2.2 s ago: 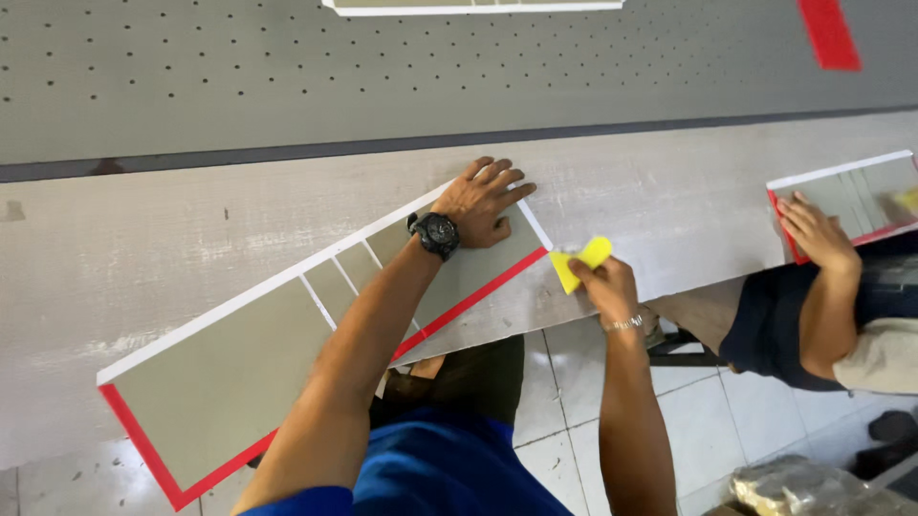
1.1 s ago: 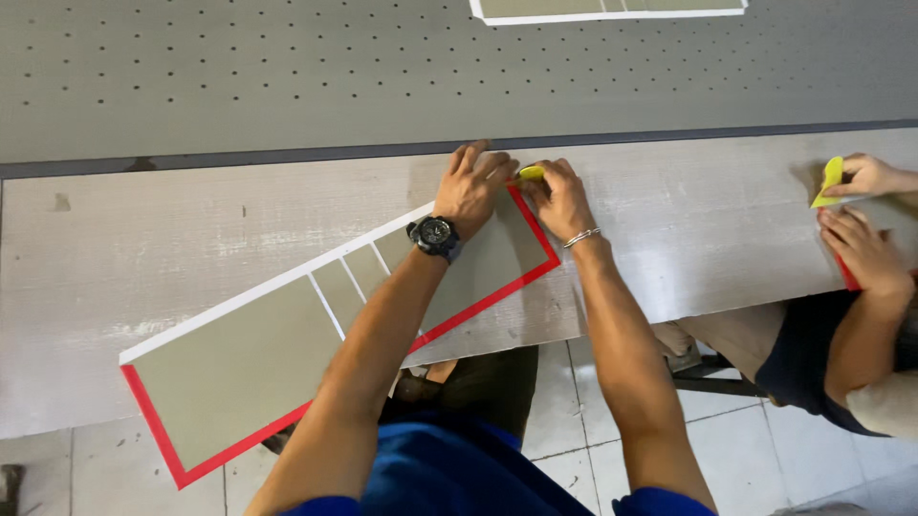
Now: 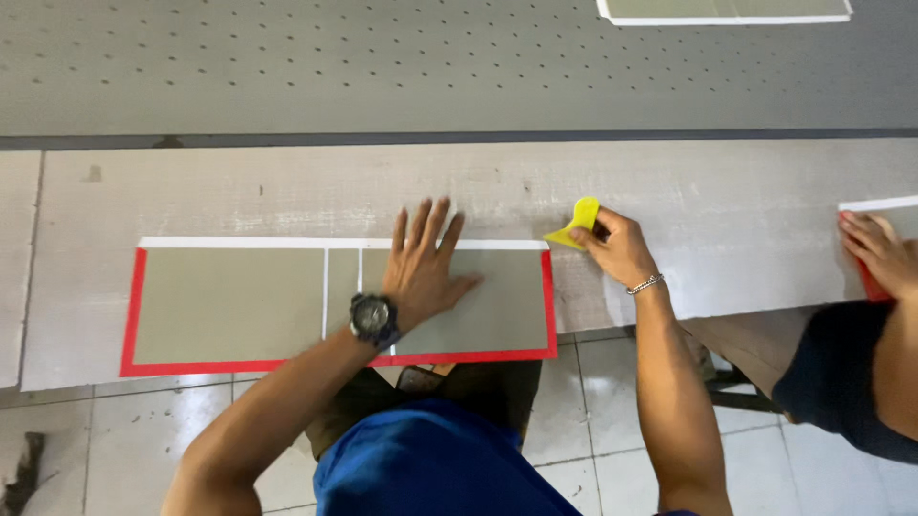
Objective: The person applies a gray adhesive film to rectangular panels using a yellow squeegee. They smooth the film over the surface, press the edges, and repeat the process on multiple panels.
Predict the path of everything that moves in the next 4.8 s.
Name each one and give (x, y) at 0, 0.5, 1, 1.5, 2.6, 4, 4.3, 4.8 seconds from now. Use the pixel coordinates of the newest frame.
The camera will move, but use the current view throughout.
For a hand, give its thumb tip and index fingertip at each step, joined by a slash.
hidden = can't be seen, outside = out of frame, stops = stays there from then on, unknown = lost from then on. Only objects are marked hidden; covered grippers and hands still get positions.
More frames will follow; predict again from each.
yellow plastic squeegee: (575, 225) (559, 230) (568, 208) (541, 272) (538, 283) (490, 218) (532, 234) (573, 205)
gray panel with red covering: (343, 304) (344, 304) (372, 278) (372, 277) (371, 277) (446, 266) (455, 269) (534, 268)
left hand: (480, 276)/(463, 215) (477, 289)/(456, 240) (503, 272)/(488, 212) (504, 271)/(486, 244) (420, 278)/(418, 220) (468, 270)/(462, 232) (441, 259)/(436, 205) (477, 265)/(462, 211)
right hand: (567, 233)/(577, 228) (552, 238)/(561, 233) (559, 227)/(569, 225) (554, 290)/(535, 268) (534, 287)/(529, 280) (498, 225)/(494, 220) (534, 234)/(536, 237) (570, 209)/(569, 201)

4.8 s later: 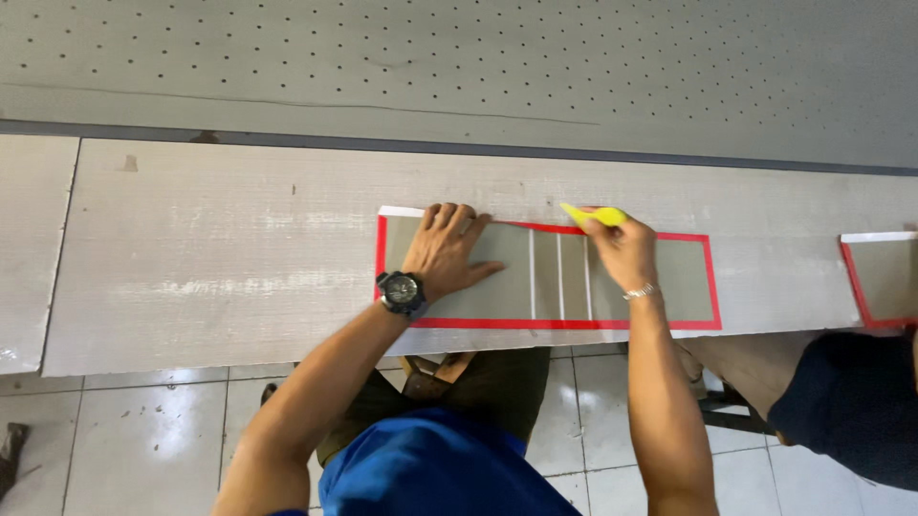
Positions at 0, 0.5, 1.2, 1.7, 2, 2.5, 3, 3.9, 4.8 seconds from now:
yellow plastic squeegee: (592, 216) (532, 274) (481, 233) (565, 244) (470, 214) (463, 243) (416, 203) (758, 257) (419, 347)
gray panel with red covering: (554, 275) (549, 271) (532, 273) (528, 282) (526, 283) (509, 280) (517, 278) (509, 292) (534, 273)
left hand: (498, 270)/(486, 217) (498, 269)/(493, 229) (470, 261)/(477, 234) (430, 256)/(420, 209) (430, 249)/(422, 220) (411, 264)/(409, 226) (411, 267)/(395, 217) (393, 254)/(385, 226) (413, 253)/(387, 236)
right hand: (589, 221)/(588, 213) (551, 284)/(529, 272) (493, 242)/(490, 233) (555, 240)/(556, 242) (465, 220)/(461, 213) (452, 248)/(445, 246) (413, 209)/(428, 208) (753, 259)/(764, 271) (421, 348)/(416, 337)

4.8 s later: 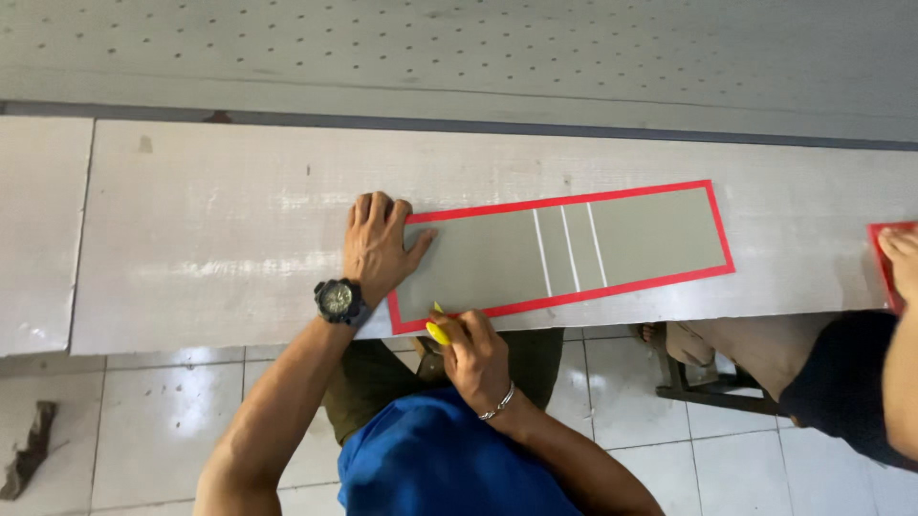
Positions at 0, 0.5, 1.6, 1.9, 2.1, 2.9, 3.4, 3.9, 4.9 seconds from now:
yellow plastic squeegee: (438, 328) (568, 282) (670, 241) (682, 203) (775, 105) (551, 65) (600, 197) (622, 194) (634, 205)
gray panel with red covering: (562, 252) (540, 264) (448, 320) (380, 311) (516, 86) outside outside stops
gray panel with red covering: hidden hidden hidden hidden hidden outside outside outside (339, 192)
left hand: (431, 234)/(405, 216) (421, 225)/(390, 226) (328, 214)/(304, 215) (279, 186)/(265, 184) (250, 181)/(244, 179) (262, 174)/(252, 179) (232, 79)/(212, 63) outside (361, 193)/(362, 165)
right hand: (439, 329)/(435, 318) (555, 290)/(565, 283) (659, 239)/(668, 235) (683, 203)/(684, 202) (762, 107)/(751, 123) (547, 70)/(556, 66) (594, 196)/(600, 175) (619, 191)/(614, 184) (630, 201)/(631, 194)

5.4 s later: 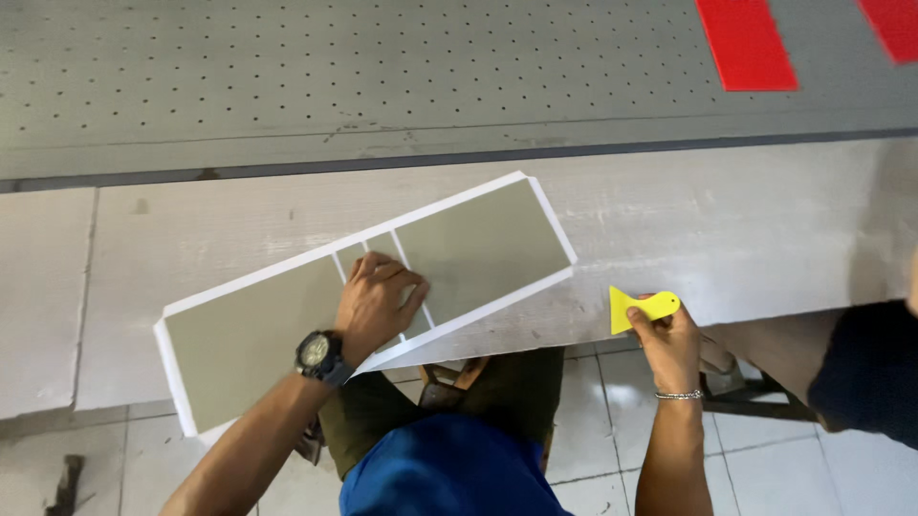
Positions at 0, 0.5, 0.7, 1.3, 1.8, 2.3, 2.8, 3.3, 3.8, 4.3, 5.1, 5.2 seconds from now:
yellow plastic squeegee: (641, 308) (617, 300) (606, 271) (597, 256) (524, 289) (575, 227) (624, 323) (578, 226) (599, 215) (597, 199) (567, 256) (572, 265)
gray panel with red covering: (370, 298) (385, 302) (382, 306) (373, 312) (372, 312) (380, 302) (364, 310) (358, 310) (391, 290) (392, 284) (384, 282) (382, 285)
left hand: (424, 288)/(422, 276) (523, 269)/(531, 233) (527, 277)/(535, 241) (537, 232)/(578, 209) (548, 231)/(556, 239) (547, 215)/(555, 213) (551, 251)/(559, 253) (492, 279)/(472, 227) (521, 263)/(502, 211) (520, 261)/(506, 209) (514, 259)/(506, 227) (508, 263)/(503, 230)
right hand: (630, 311)/(641, 298) (613, 299)/(620, 303) (596, 265)/(604, 270) (588, 259)/(590, 257) (534, 297)/(528, 285) (567, 236)/(570, 230) (610, 326)/(607, 322) (573, 231)/(583, 230) (592, 226)/(599, 227) (590, 207)/(597, 207) (579, 273)/(558, 249) (587, 277)/(567, 255)

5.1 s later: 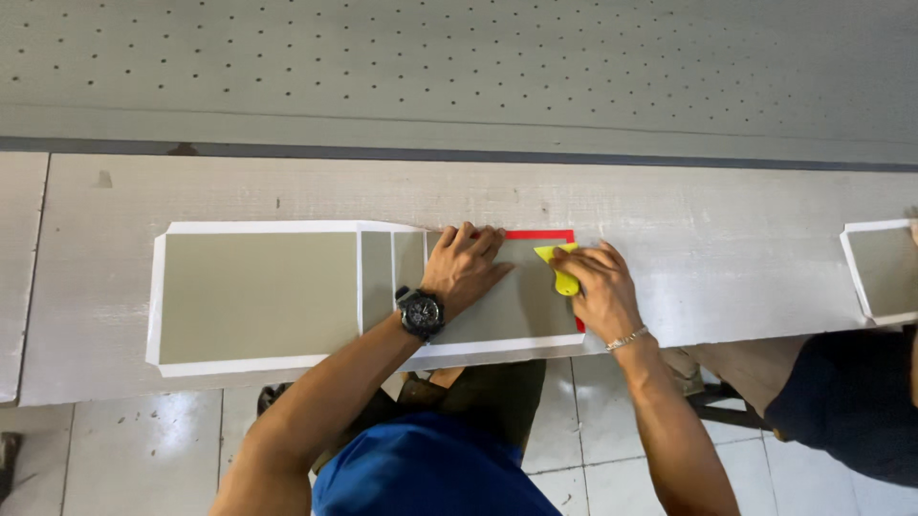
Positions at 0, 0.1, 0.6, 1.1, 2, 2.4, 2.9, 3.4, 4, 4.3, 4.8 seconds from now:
yellow plastic squeegee: (561, 267) (565, 277) (485, 246) (504, 278) (633, 238) (458, 263) (477, 219) (690, 260) (552, 219) (529, 227) (487, 245)
gray panel with red covering: (376, 292) (374, 295) (375, 296) (374, 296) (435, 290) (436, 289) (437, 291) (435, 289) (496, 281) stops
left hand: (509, 268)/(502, 234) (502, 272)/(499, 237) (486, 286)/(484, 253) (429, 283)/(416, 224) (469, 289)/(468, 245) (461, 277)/(464, 246) (442, 267)/(459, 238) (444, 266)/(460, 239) (503, 256)/(514, 230) (477, 256)/(471, 204) (467, 263)/(452, 226)
right hand: (571, 285)/(552, 260) (579, 290)/(561, 266) (500, 266)/(491, 250) (514, 278)/(505, 270) (621, 246)/(622, 235) (474, 280)/(464, 267) (478, 228)/(487, 221) (680, 263)/(689, 263) (555, 231)/(557, 224) (526, 233)/(531, 231) (500, 253)/(484, 245)

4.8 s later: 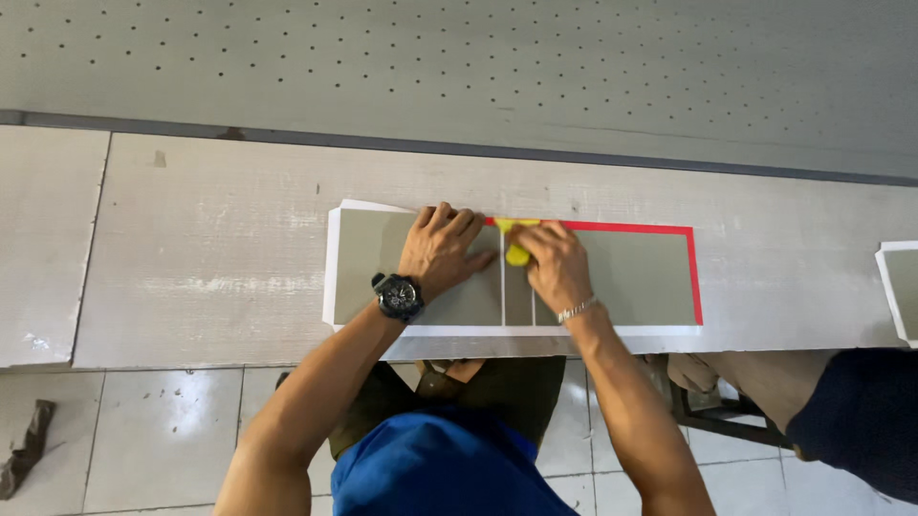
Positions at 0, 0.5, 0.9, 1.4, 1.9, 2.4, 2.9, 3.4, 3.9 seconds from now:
yellow plastic squeegee: (515, 241) (687, 225) (452, 224) (465, 200) (437, 267) (434, 218) (656, 211) (705, 242) (718, 341)
left hand: (495, 257)/(483, 219) (469, 277)/(465, 228) (448, 255)/(456, 227) (403, 250)/(407, 218) (394, 261)/(403, 220) (396, 261)/(401, 224) (388, 260)/(398, 225) stops
right hand: (527, 249)/(512, 241) (675, 233)/(678, 225) (463, 239)/(461, 225) (462, 213)/(456, 206) (462, 268)/(450, 264) (452, 236)/(439, 216) (647, 225)/(653, 224) (689, 244)/(688, 236) (704, 342)/(704, 337)

